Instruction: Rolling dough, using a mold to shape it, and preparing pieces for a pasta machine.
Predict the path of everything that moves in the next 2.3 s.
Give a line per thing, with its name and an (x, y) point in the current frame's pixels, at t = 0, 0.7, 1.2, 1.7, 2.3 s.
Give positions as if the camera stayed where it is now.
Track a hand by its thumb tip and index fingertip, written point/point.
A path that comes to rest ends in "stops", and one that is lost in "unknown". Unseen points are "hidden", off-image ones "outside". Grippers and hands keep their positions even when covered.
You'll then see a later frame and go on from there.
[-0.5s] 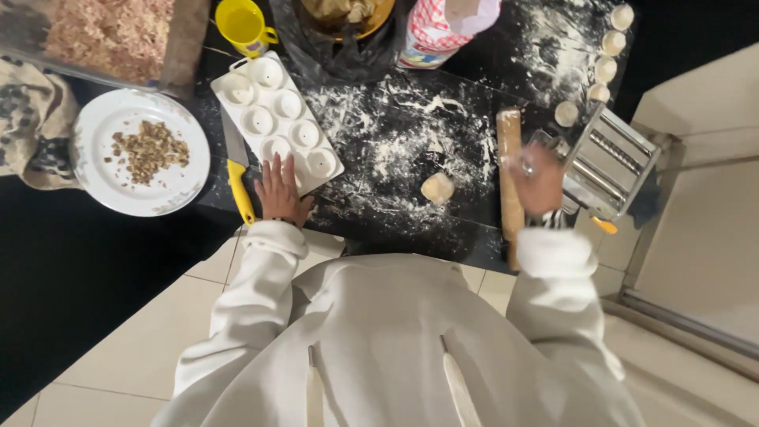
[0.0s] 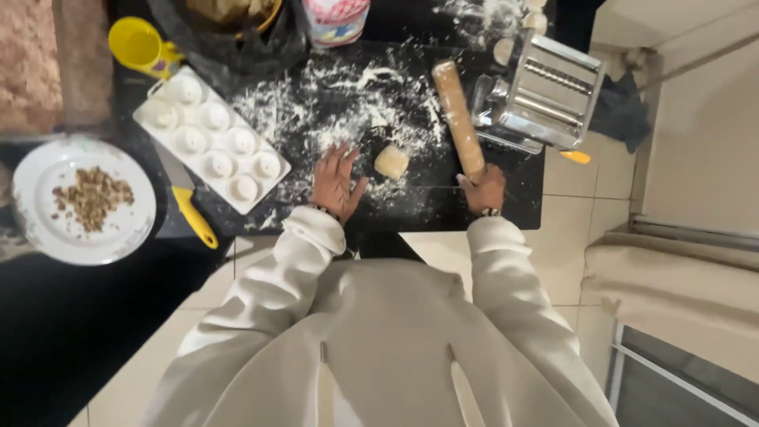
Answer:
wooden rolling pin: (458, 120) (396, 172) (405, 165) (402, 154) (405, 162)
left hand: (364, 177)/(353, 149) (354, 139)/(348, 120) (350, 128)/(350, 102) (358, 106)/(357, 65) (355, 119)/(348, 86)
right hand: (461, 176)/(483, 166) (427, 197)/(437, 171) (478, 171)/(483, 149) (467, 178)/(489, 150) (476, 178)/(504, 156)

